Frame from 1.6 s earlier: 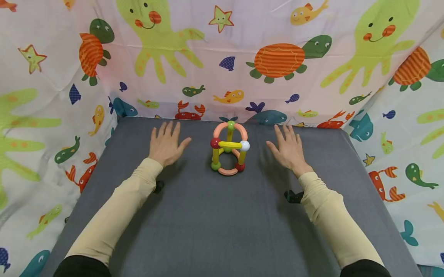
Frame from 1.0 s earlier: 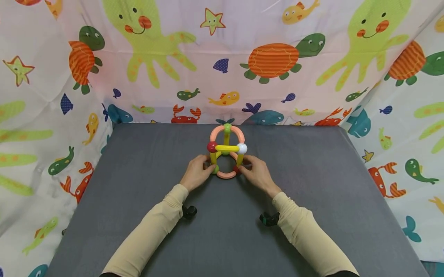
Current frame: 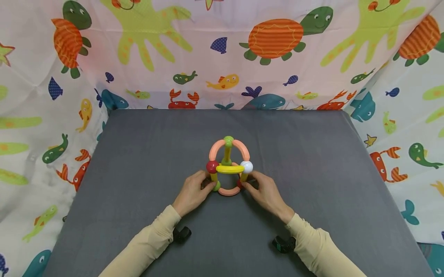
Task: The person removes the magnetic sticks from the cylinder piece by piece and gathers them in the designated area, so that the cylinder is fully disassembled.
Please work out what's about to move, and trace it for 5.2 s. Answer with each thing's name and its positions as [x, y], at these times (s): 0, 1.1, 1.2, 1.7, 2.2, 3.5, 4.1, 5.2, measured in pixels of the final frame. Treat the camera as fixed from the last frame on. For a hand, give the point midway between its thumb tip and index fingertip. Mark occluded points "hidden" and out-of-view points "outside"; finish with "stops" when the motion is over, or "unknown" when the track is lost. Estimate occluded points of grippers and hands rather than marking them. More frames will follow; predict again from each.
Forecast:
curved yellow magnetic stick: [230, 169] [237, 169] [237, 169] hidden hidden [234, 178] [235, 178] [276, 174]
red magnetic ball: [212, 167] hidden hidden hidden [209, 162] [222, 178] stops
curved pink magnetic stick: [216, 148] [217, 144] [217, 144] [216, 145] [216, 147] [213, 162] stops
straight yellow magnetic stick: [214, 178] hidden hidden hidden hidden [225, 188] stops
left hand: [218, 181] [240, 170] [240, 170] [238, 170] [238, 175] [228, 188] [222, 179] [228, 181]
right hand: [243, 180] [242, 168] [242, 168] [247, 166] [248, 164] [243, 171] [240, 176] [275, 165]

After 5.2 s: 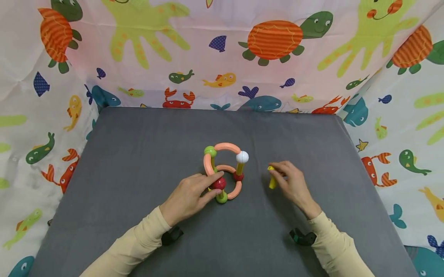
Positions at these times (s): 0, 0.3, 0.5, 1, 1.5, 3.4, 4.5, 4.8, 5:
curved yellow magnetic stick: [272, 178] [300, 166] [299, 166] [299, 165] [299, 165] [299, 165] [284, 165] [285, 170] [285, 170]
red magnetic ball: [219, 183] [218, 183] [218, 183] [218, 183] [219, 184] [242, 165] stops
curved pink magnetic stick: [207, 165] [208, 165] [208, 166] [208, 166] [208, 167] [225, 163] [226, 163] [228, 163] [231, 164]
straight yellow magnetic stick: [220, 193] [220, 193] [239, 177] [239, 177] [239, 177] [239, 177] [239, 177] [239, 177] hidden
left hand: [224, 185] [216, 177] [206, 170] [200, 153] [214, 162] [221, 162] [221, 162] [228, 164] [233, 165]
right hand: [271, 169] [298, 155] [297, 155] [267, 167] [221, 194] [258, 166] [284, 162] [250, 163] [235, 167]

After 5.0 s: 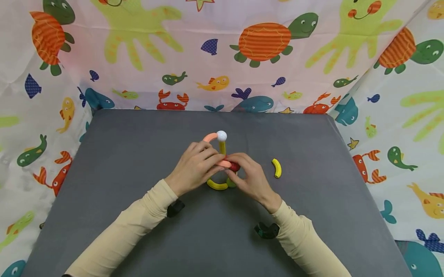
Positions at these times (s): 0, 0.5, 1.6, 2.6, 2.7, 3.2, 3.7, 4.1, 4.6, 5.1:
red magnetic ball: [234, 165] [237, 165] [240, 165] [239, 163] [240, 164] [239, 165] [238, 165] [246, 157] [270, 164] [269, 167]
curved pink magnetic stick: [223, 163] [223, 164] [213, 166] stops
left hand: [226, 164] [225, 164] [214, 136] [221, 160] [230, 173] [236, 176] [235, 176] [240, 174] stops
right hand: [228, 166] [231, 165] [234, 165] [237, 163] [238, 163] [237, 164] [234, 164] [244, 153] [269, 162] [261, 163]

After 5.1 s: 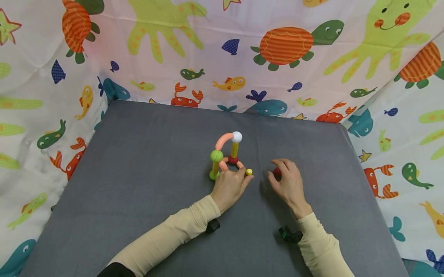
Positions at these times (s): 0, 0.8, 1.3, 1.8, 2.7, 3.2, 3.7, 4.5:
curved pink magnetic stick: [223, 166] [224, 168] [228, 174] [231, 174] [230, 174] [237, 175] [300, 164] [297, 171]
left hand: [251, 175] [215, 169] [220, 181] [214, 170] [227, 169] [227, 166] [224, 163] [220, 161]
right hand: [271, 167] [242, 183] [243, 175] unknown

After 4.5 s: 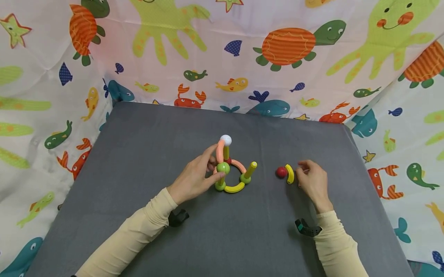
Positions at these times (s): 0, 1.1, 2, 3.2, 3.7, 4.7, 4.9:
straight yellow magnetic stick: [250, 170] [249, 173] [237, 179] [282, 155] [320, 162] [326, 167] [326, 167]
left hand: [223, 161] [222, 184] [231, 185] [235, 186] [213, 174] [219, 160] [219, 163]
right hand: [298, 166] [245, 180] [232, 181] [278, 157] [323, 161] [269, 169] [237, 186]

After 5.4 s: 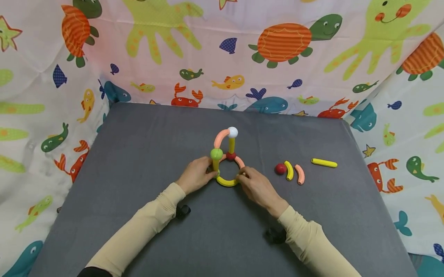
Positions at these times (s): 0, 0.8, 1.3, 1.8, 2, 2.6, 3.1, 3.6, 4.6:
magnetic stick-and-ball cylinder: [228, 158] [231, 174] [235, 177] stops
left hand: [219, 171] [234, 184] [236, 174] [242, 171] [241, 171] [240, 170] [238, 175] [239, 178] [236, 169]
right hand: [239, 180] [246, 168] [241, 176] [243, 171] [242, 172] [244, 172] stops

